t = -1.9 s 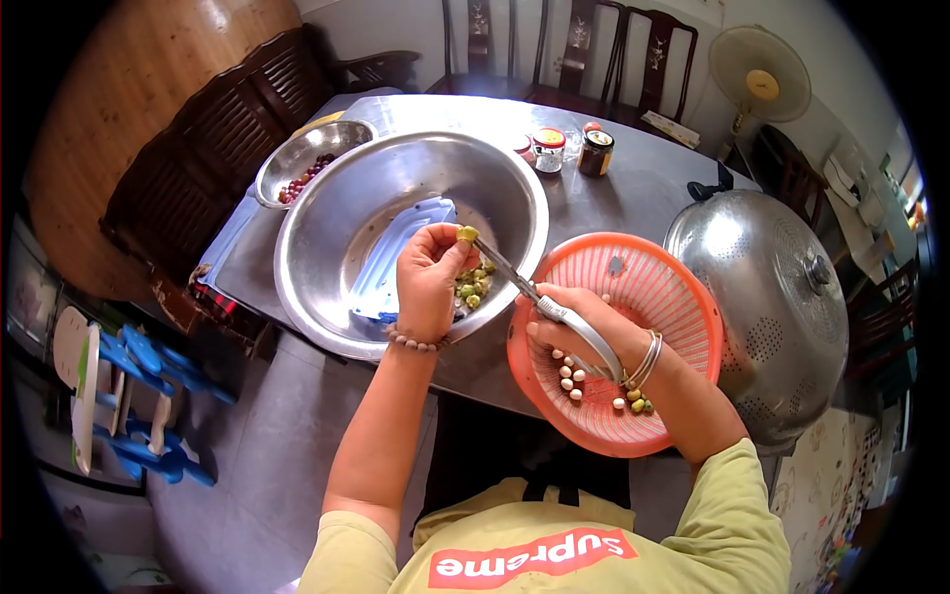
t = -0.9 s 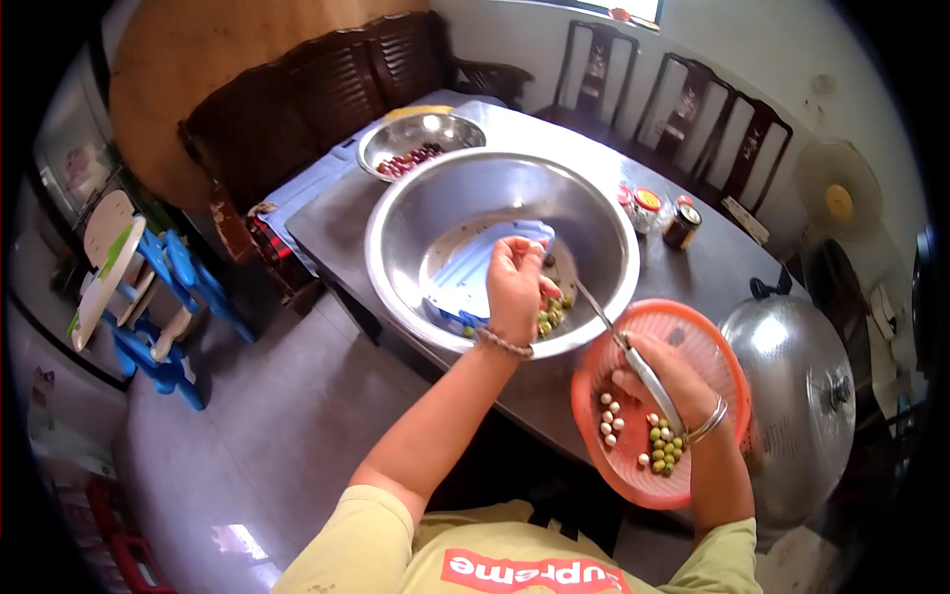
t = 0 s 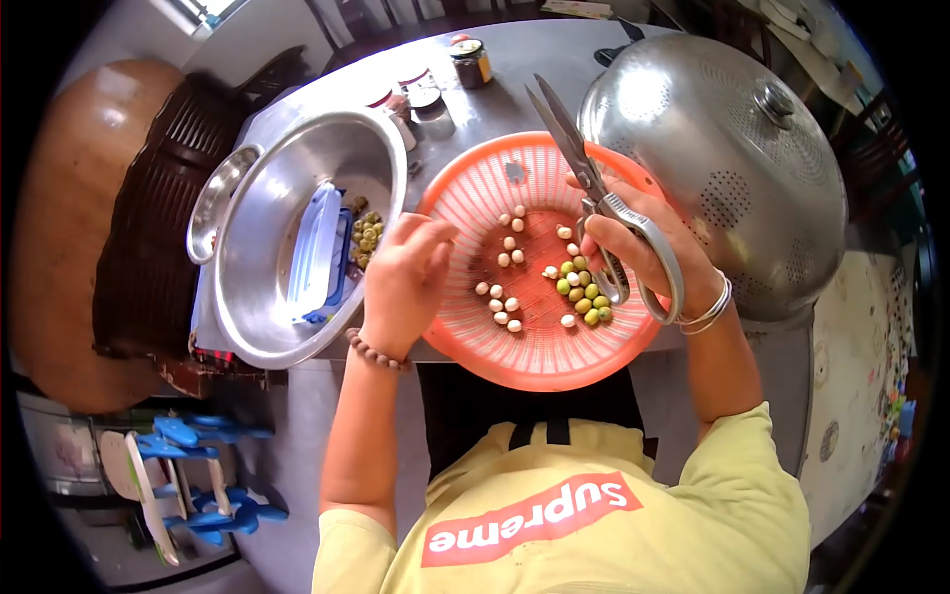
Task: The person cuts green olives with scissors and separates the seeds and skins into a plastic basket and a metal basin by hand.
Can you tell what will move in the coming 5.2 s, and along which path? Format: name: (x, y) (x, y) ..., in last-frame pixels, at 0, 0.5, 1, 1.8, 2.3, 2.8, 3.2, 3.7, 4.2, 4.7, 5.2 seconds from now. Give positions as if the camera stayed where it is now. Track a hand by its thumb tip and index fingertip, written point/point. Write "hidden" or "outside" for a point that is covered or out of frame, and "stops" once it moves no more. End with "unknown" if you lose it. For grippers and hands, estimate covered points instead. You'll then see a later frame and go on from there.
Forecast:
large steel scissors: (600, 196) (692, 219) (728, 255) (684, 247) (674, 250) (654, 247) (663, 247) (664, 213) (486, 185) (387, 194) (372, 213)
handful of green olives: (574, 281) (574, 281) (574, 281) (574, 281) (588, 287) (560, 255) (532, 225) (490, 183) (417, 213) (326, 212) (321, 235)
left hand: (440, 246)/(448, 234) (545, 284)/(565, 258) (527, 282)/(536, 278) (525, 241)/(530, 233) (573, 320)/(593, 293) (558, 317)/(580, 298) (575, 297)/(586, 289) (489, 149)/(510, 162) (387, 195)/(399, 190) (303, 197)/(305, 184) (304, 211)/(308, 210)
right hand: (591, 225)/(576, 197) (674, 275)/(660, 208) (709, 303)/(701, 240) (658, 286)/(653, 236) (643, 269)/(655, 232) (634, 275)/(649, 250) (641, 281)/(656, 251) (640, 251)/(647, 200) (482, 220)/(476, 167) (398, 220)/(390, 178) (382, 234)/(379, 202)

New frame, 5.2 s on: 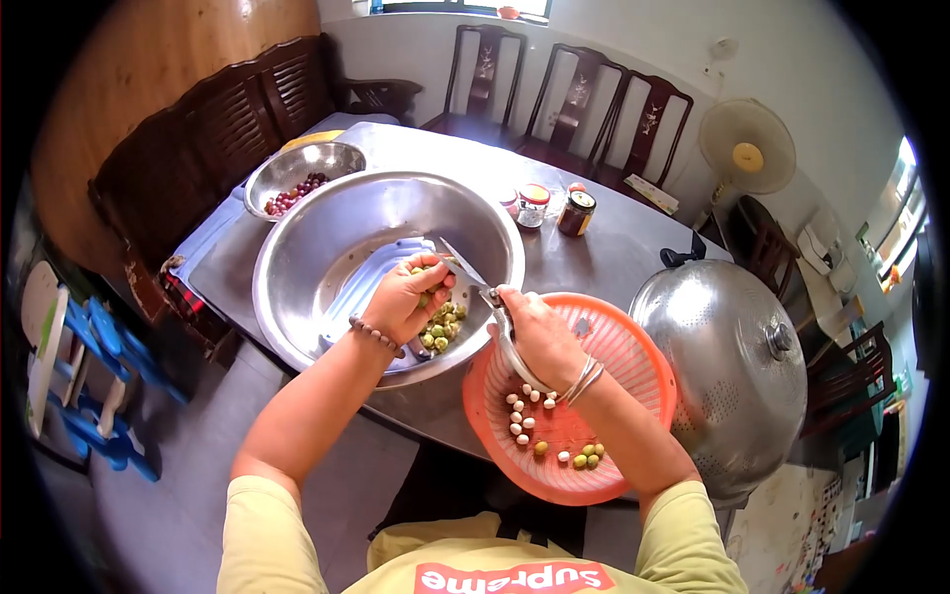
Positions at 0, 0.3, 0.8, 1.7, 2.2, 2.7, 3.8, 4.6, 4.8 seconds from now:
handful of green olives: (425, 287) (423, 285) (427, 290) (422, 291) (419, 289) (403, 289) (409, 287) (421, 276) (424, 274)
right hand: (496, 324)/(505, 297) (498, 328)/(503, 305) (505, 328)/(504, 307) (495, 335)/(495, 322) (502, 331)/(509, 296) (493, 333)/(501, 303) stops

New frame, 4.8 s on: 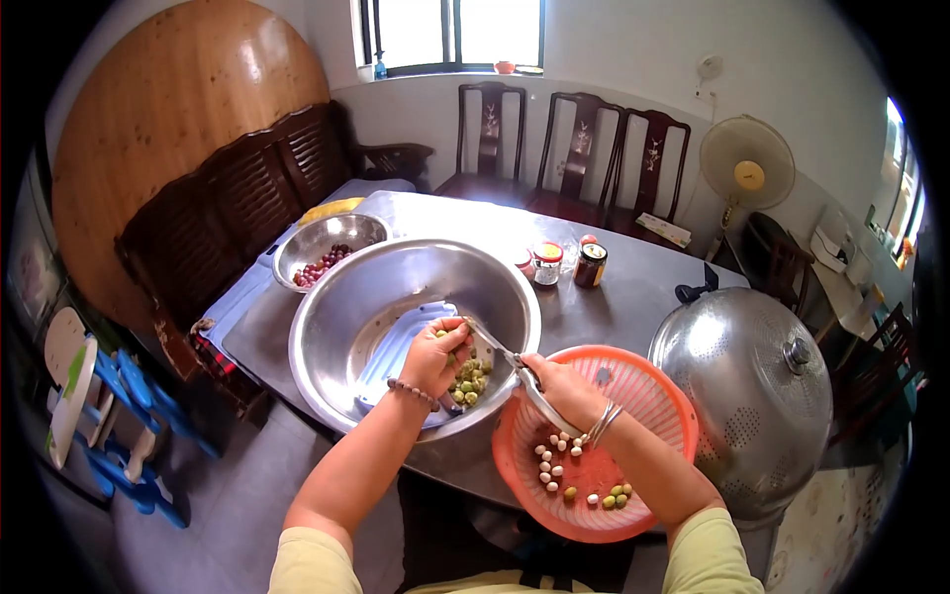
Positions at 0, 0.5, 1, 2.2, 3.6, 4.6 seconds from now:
large steel scissors: (520, 365) (519, 363) (520, 362) (520, 361) (548, 378) (544, 365)
handful of green olives: (447, 343) (447, 341) (449, 342) (452, 339) (479, 375) (471, 347)
left hand: (463, 326)/(462, 322) (463, 323)/(464, 320) (466, 325)/(464, 321) (465, 321)/(464, 318) (487, 351)/(491, 351) (491, 336)/(488, 322)
right hand: (516, 391)/(521, 365) (515, 386)/(520, 360) (517, 386)/(521, 360) (517, 382)/(522, 355) (548, 404)/(549, 376) (544, 392)/(552, 359)

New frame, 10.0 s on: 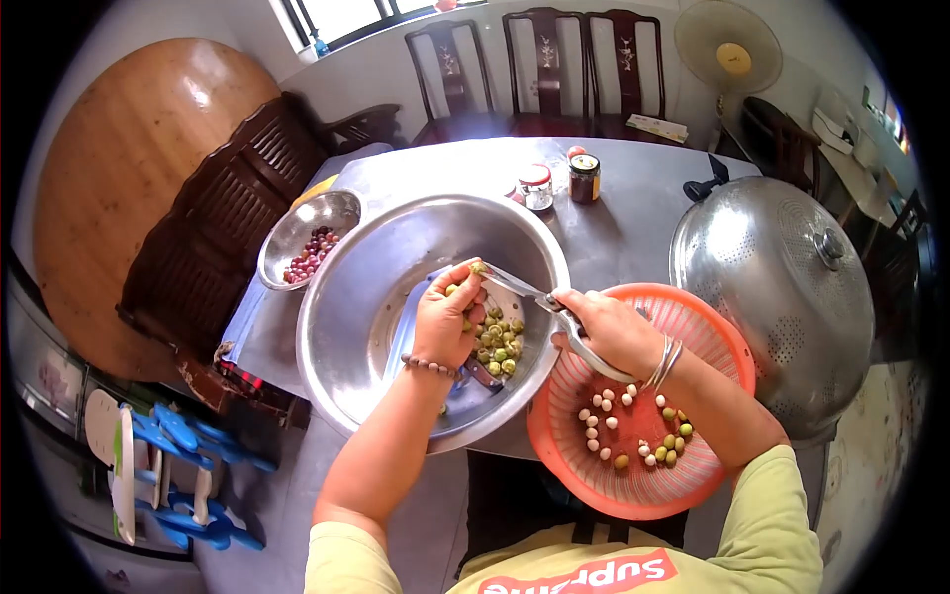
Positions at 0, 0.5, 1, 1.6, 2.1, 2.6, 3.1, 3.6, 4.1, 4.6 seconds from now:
right hand: (559, 339)/(559, 298) (557, 342)/(558, 306) (564, 350)/(558, 327) (574, 327)/(565, 307) (564, 342)/(560, 303) (563, 340)/(563, 300) (560, 350)/(559, 327) (560, 341)/(560, 307) (560, 342)/(562, 304) (559, 351)/(557, 326)

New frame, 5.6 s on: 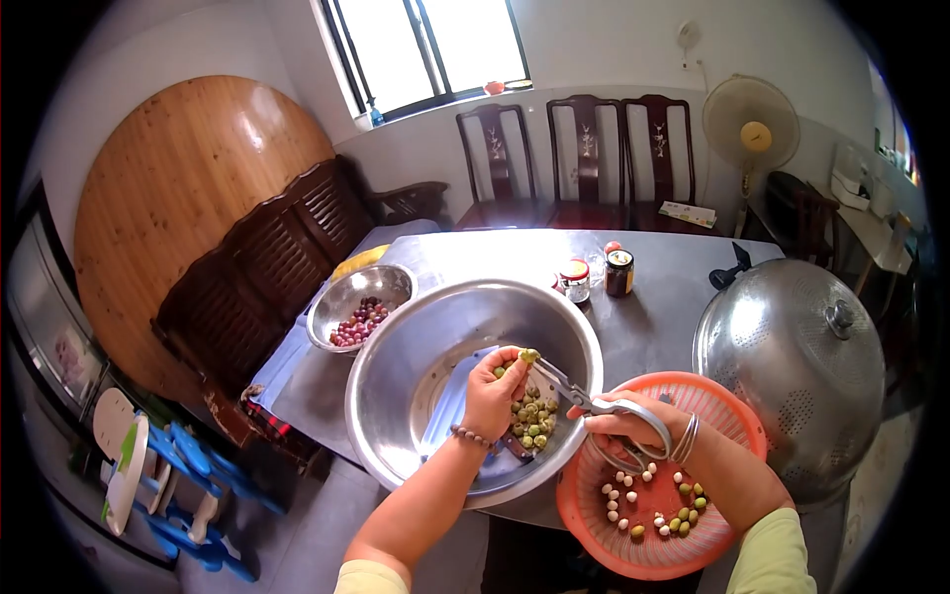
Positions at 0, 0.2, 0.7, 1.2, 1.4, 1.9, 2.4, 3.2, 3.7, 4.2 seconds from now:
large steel scissors: (582, 399) (584, 397) (584, 397) (590, 398) (589, 400) (584, 391) (592, 396) (640, 394) (634, 389) (604, 397)
handful of green olives: (505, 379) (505, 375) (506, 374) (507, 375) (505, 376) (499, 369) (481, 363) (538, 395) (540, 392) (524, 389)
left hand: (524, 359)/(527, 353) (522, 357)/(527, 351) (529, 361)/(527, 357) (529, 362)/(533, 350) (526, 360)/(531, 350) (522, 355)/(522, 350) (501, 342)/(503, 344) (567, 398)/(573, 392) (558, 389)/(560, 387) (524, 363)/(537, 367)
right hand: (588, 424)/(575, 422) (591, 420)/(575, 421) (586, 426)/(591, 398) (587, 425)/(592, 396) (585, 427)/(583, 408) (589, 417)/(579, 411) (602, 418)/(597, 391) (641, 420)/(640, 387) (634, 418)/(635, 388) (612, 421)/(613, 391)

